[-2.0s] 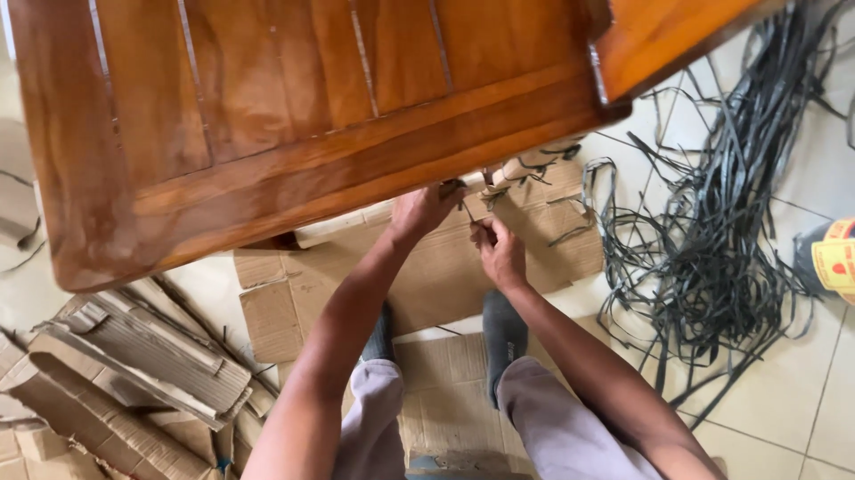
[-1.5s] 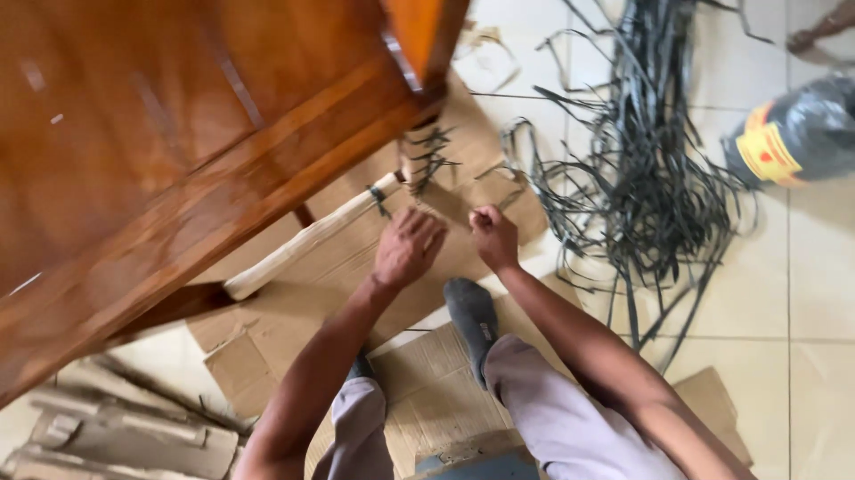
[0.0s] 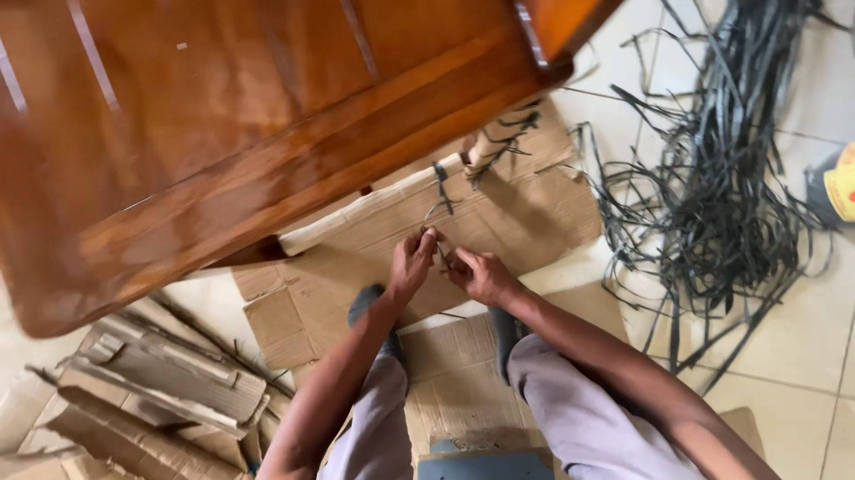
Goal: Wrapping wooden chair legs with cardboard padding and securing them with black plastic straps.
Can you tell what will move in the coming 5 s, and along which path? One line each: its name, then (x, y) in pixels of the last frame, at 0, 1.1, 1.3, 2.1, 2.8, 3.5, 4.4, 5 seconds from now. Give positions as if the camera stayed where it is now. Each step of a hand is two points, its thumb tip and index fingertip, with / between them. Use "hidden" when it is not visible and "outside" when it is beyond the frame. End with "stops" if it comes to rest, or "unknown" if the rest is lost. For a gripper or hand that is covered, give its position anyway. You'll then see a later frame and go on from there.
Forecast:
short black plastic strap: (437, 244) (427, 240) (425, 237) (421, 240) (407, 209) (401, 189) stops
left hand: (433, 231)/(442, 240) (390, 182)/(386, 183) (392, 181)/(389, 182) (393, 176)/(392, 173) (390, 185)/(385, 185) (394, 190)/(390, 189) (390, 187)/(386, 188) (384, 186)/(377, 191)
right hand: (448, 275)/(451, 265) (420, 198)/(418, 187) (414, 192)/(417, 183) (412, 190)/(416, 185) (407, 207)/(401, 215) (405, 154)/(400, 165) (424, 197)/(421, 188) (399, 203)/(405, 207)

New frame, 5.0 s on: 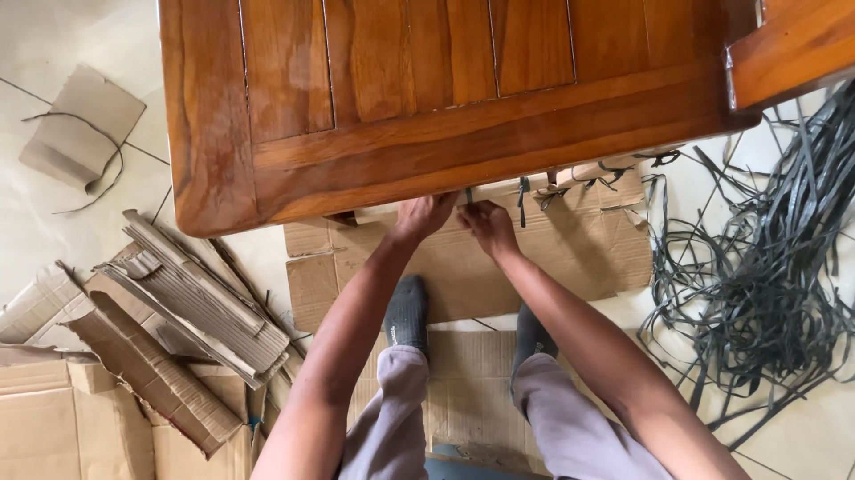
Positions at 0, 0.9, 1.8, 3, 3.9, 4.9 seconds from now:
left hand: (459, 190)/(449, 193) (474, 198)/(471, 194) (463, 196)/(459, 186) (455, 182)/(442, 192) (457, 187)/(447, 186) (465, 191)/(454, 189)
right hand: (459, 208)/(462, 213) (471, 211)/(467, 206) (475, 193)/(471, 192) (476, 204)/(474, 211) (482, 206)/(477, 205) (472, 192)/(468, 191)

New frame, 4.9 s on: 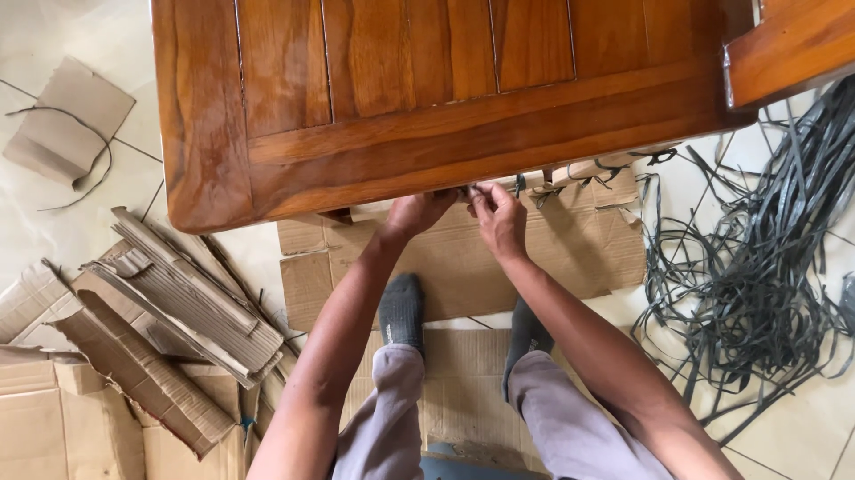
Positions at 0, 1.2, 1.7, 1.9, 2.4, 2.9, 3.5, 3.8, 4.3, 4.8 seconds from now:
left hand: (465, 191)/(454, 189) (464, 188)/(452, 191) (467, 197)/(460, 196) (460, 193)/(460, 188) (459, 188)/(455, 188) (466, 188)/(452, 191) (452, 201)/(464, 180) (461, 246)/(474, 218) (568, 280)/(576, 266) (577, 325)/(585, 316)
right hand: (473, 192)/(469, 191) (465, 197)/(462, 193) (466, 198)/(462, 192) (466, 197)/(463, 191) (473, 209)/(472, 207) (478, 228)/(475, 226) (527, 278)/(526, 274) (583, 297)/(581, 295) (708, 326)/(700, 317) (677, 297)/(690, 279)

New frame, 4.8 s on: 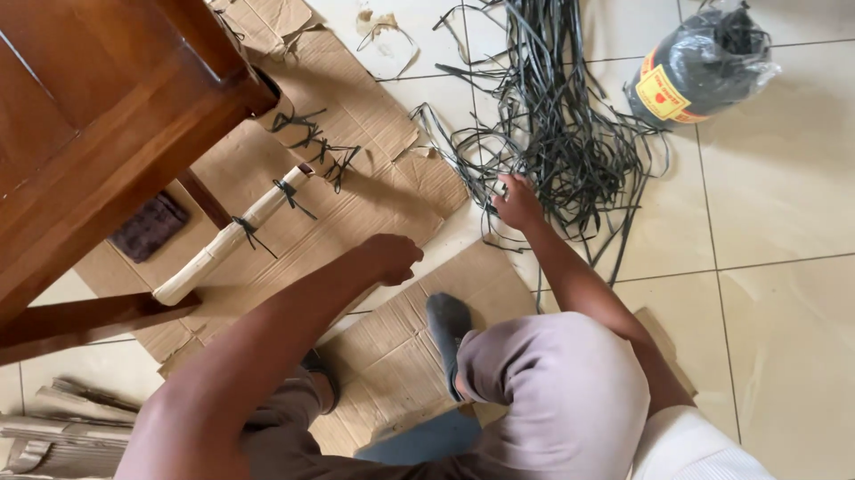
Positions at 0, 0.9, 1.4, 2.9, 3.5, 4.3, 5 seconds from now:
short black plastic strap: hidden (445, 229) (409, 239) (149, 264) (128, 328) (178, 311) (211, 305)
curved black plastic strap: hidden hidden hidden outside outside outside (173, 355)
curved black plastic strap: hidden hidden hidden (187, 343) (211, 371) (238, 402) (215, 402)
left hand: (408, 274)/(416, 262) (422, 245)/(416, 247) (388, 252)/(380, 261) (146, 266)/(182, 255) (145, 339)/(181, 333) (204, 319)/(233, 314) (272, 299)/(289, 299)
right hand: (495, 197)/(499, 175) (464, 224)/(466, 225) (471, 190)/(467, 177) (206, 281)/(206, 279) (201, 358)/(202, 344) (142, 298)/(163, 304) (220, 295)/(228, 288)

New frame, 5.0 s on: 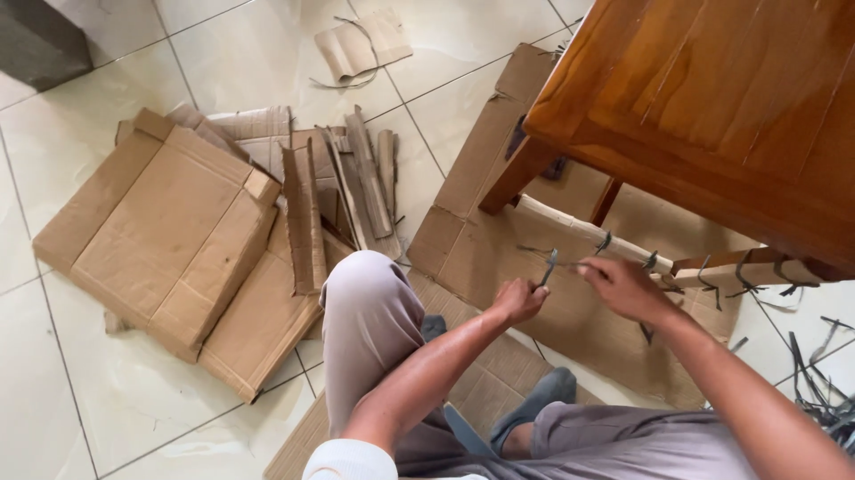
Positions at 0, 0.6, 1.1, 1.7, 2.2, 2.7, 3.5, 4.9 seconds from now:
short black plastic strap: (558, 263) (540, 275) (531, 280) (524, 284) (534, 270) (531, 280) (528, 286) (564, 228)
curved black plastic strap: (548, 271) (593, 222) stops
curved black plastic strap: (525, 318) (521, 299) stops
left hand: (545, 291)/(541, 301) (545, 235)/(560, 215) (548, 237)/(558, 221) (543, 238)/(551, 219) (552, 254)/(549, 240) (556, 244)/(552, 232) (557, 222)/(551, 216) (557, 212)/(548, 222)
right hand: (580, 273)/(576, 270) (555, 276)/(571, 288) (556, 269)/(558, 278) (566, 249)/(560, 246) (559, 268)/(563, 263) (559, 255)/(563, 262) (556, 258)/(559, 267) (572, 240)/(566, 235)

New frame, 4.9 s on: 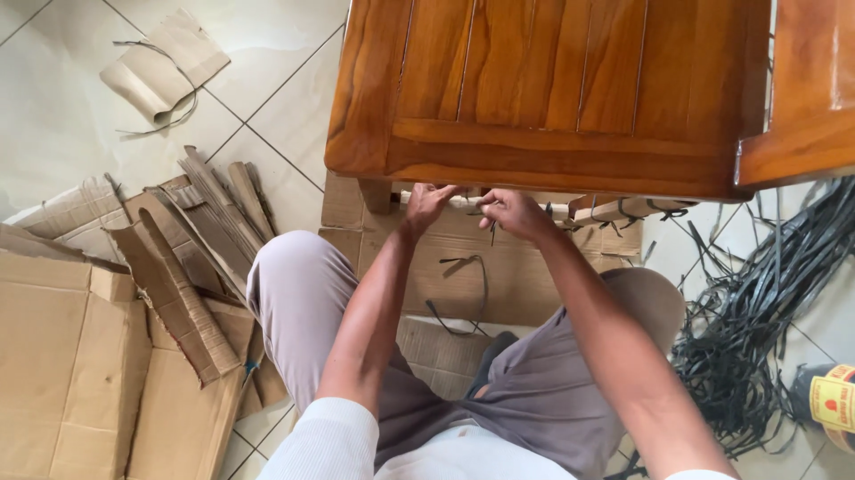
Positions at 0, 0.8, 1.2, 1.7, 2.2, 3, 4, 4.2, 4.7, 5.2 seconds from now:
left hand: (461, 191)/(456, 203) (468, 188)/(467, 181) (474, 198)/(473, 197) (474, 202)/(473, 199) (474, 206)/(475, 200) (480, 196)/(484, 188) (471, 194)/(473, 191) (468, 192)/(469, 189) (460, 188)/(458, 179) (470, 188)/(472, 185)
right hand: (486, 213)/(479, 207) (477, 190)/(478, 200) (483, 191)/(486, 192) (475, 211)/(473, 207) (489, 199)/(484, 191) (485, 202)/(481, 204) (488, 206)/(487, 207) (484, 216)/(484, 215) (486, 223)/(485, 224) (489, 225)/(489, 223)

